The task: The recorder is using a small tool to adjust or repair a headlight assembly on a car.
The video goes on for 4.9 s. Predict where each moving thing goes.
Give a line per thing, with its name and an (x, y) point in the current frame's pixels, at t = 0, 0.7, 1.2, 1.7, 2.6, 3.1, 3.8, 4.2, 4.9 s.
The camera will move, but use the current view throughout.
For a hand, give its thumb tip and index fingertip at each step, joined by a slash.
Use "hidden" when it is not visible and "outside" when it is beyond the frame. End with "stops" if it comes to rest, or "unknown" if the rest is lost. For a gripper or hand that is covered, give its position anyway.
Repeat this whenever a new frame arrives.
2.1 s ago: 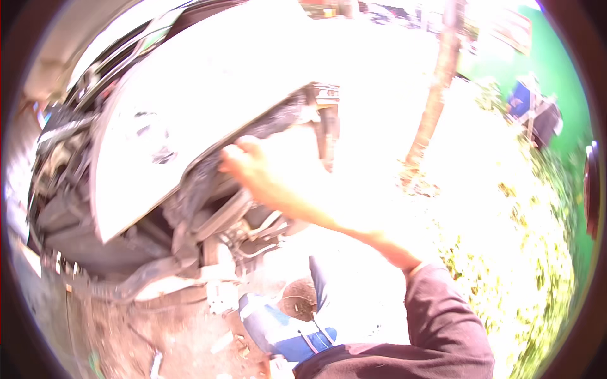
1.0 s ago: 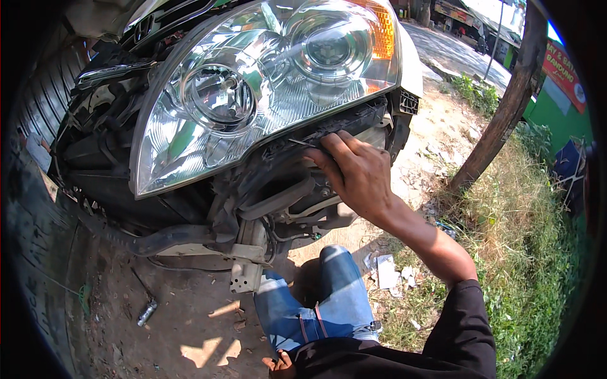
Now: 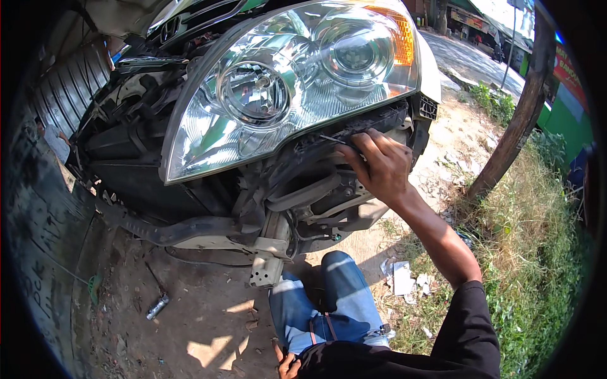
small dark-handled screwdriver: (349, 145) (341, 153) (337, 154) (339, 154) (348, 153) (392, 147) (405, 127) (400, 128) (367, 128)
left hand: (300, 360)/(297, 353) (301, 358)/(303, 350) (296, 354)/(285, 352) (273, 337)/(269, 327) (299, 360)/(295, 351) (292, 357)/(288, 350) (181, 249)/(187, 238) (140, 81)/(132, 74) (139, 96)/(149, 105)
right hand: (340, 151)/(355, 141) (330, 164)/(341, 166) (328, 157)/(345, 169) (334, 155)/(349, 171) (338, 160)/(353, 156) (384, 150)/(391, 147) (393, 127)/(399, 125) (387, 129)/(395, 128) (379, 145)/(382, 139)

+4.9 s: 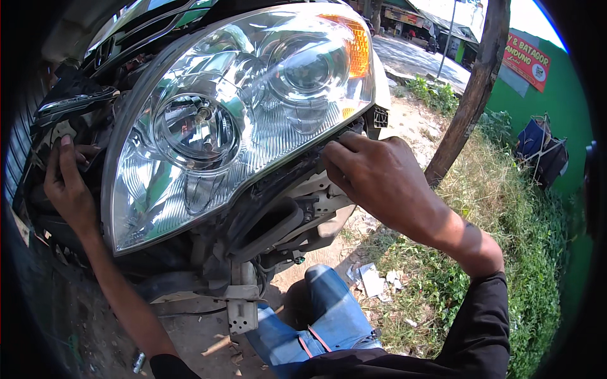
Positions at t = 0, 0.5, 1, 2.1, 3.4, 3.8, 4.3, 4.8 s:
small dark-handled screwdriver: (325, 154) (337, 168) (357, 150) (344, 161) (363, 134) (358, 134) (352, 144) (354, 136)
left hand: (68, 142)/(80, 151) (72, 134)/(84, 143) (70, 136)/(82, 140) (69, 130)/(82, 134) (61, 141)/(73, 143) (60, 144)/(73, 147) (66, 141)/(79, 145) (62, 139)/(75, 148)
right hand: (340, 172)/(343, 165) (331, 164)/(340, 168) (352, 149)/(360, 151) (338, 162)/(341, 159) (354, 139)/(355, 134) (359, 138)/(367, 136) (340, 147)/(340, 137) (342, 144)/(343, 138)

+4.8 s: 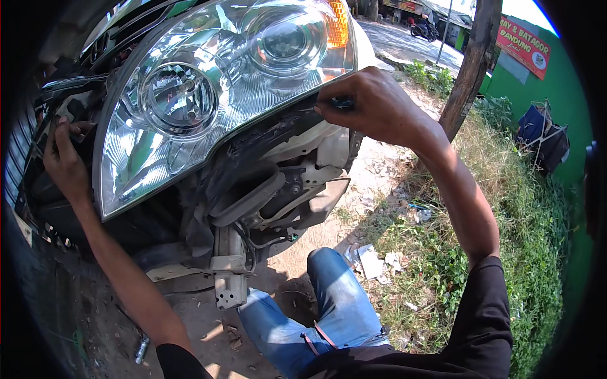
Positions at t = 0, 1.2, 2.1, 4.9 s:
small dark-handled screwdriver: (336, 102) (351, 108) (334, 112) (321, 120)
right hand: (323, 109)/(325, 105) (341, 111)/(341, 108) (323, 111)/(336, 116) (319, 124)/(320, 119)

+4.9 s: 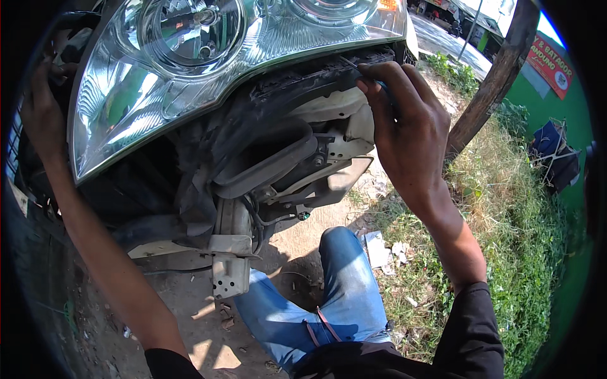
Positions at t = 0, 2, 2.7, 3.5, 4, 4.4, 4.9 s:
small dark-handled screwdriver: (372, 80) (407, 81) (379, 68) (379, 61) (379, 62) (378, 56) (368, 60)
right hand: (368, 84)/(371, 78) (388, 83)/(398, 88) (367, 61)/(375, 76) (373, 49)/(381, 66) (367, 48)/(376, 64) (365, 48)/(367, 52) (359, 47)/(378, 69)

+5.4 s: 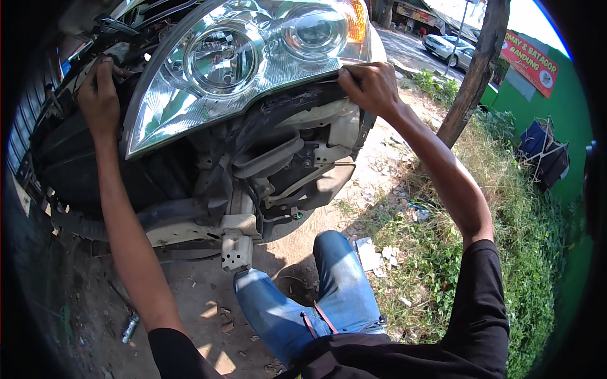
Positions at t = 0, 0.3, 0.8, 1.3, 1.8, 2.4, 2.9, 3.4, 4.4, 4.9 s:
small dark-handled screwdriver: (349, 79) (354, 78) (344, 117) (359, 82) (353, 81) (323, 119) (354, 109) (340, 92) (329, 95) (338, 100)
right hand: (339, 73)/(347, 80) (343, 73)/(348, 76) (343, 97)/(350, 105) (351, 75)/(363, 85) (344, 74)/(355, 85) (320, 105)/(332, 113) (334, 106)/(336, 88) (320, 97)/(327, 86) (332, 97)/(330, 91) (333, 101)/(344, 98)

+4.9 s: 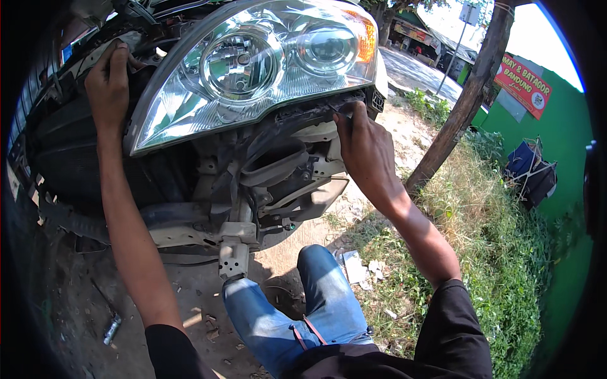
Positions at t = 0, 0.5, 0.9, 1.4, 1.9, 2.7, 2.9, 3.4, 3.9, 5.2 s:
small dark-handled screwdriver: (343, 117) (354, 111) (347, 110) (354, 108) (349, 119) (349, 120) (341, 113) (344, 116) (336, 119) (333, 123)
right hand: (339, 117)/(349, 116) (344, 111)/(353, 115) (339, 109)/(350, 115) (342, 112)/(353, 117) (338, 115)/(352, 121) (339, 116)/(352, 125) (335, 112)/(347, 119) (334, 110)/(348, 121) (334, 118)/(348, 126) (333, 122)/(342, 131)

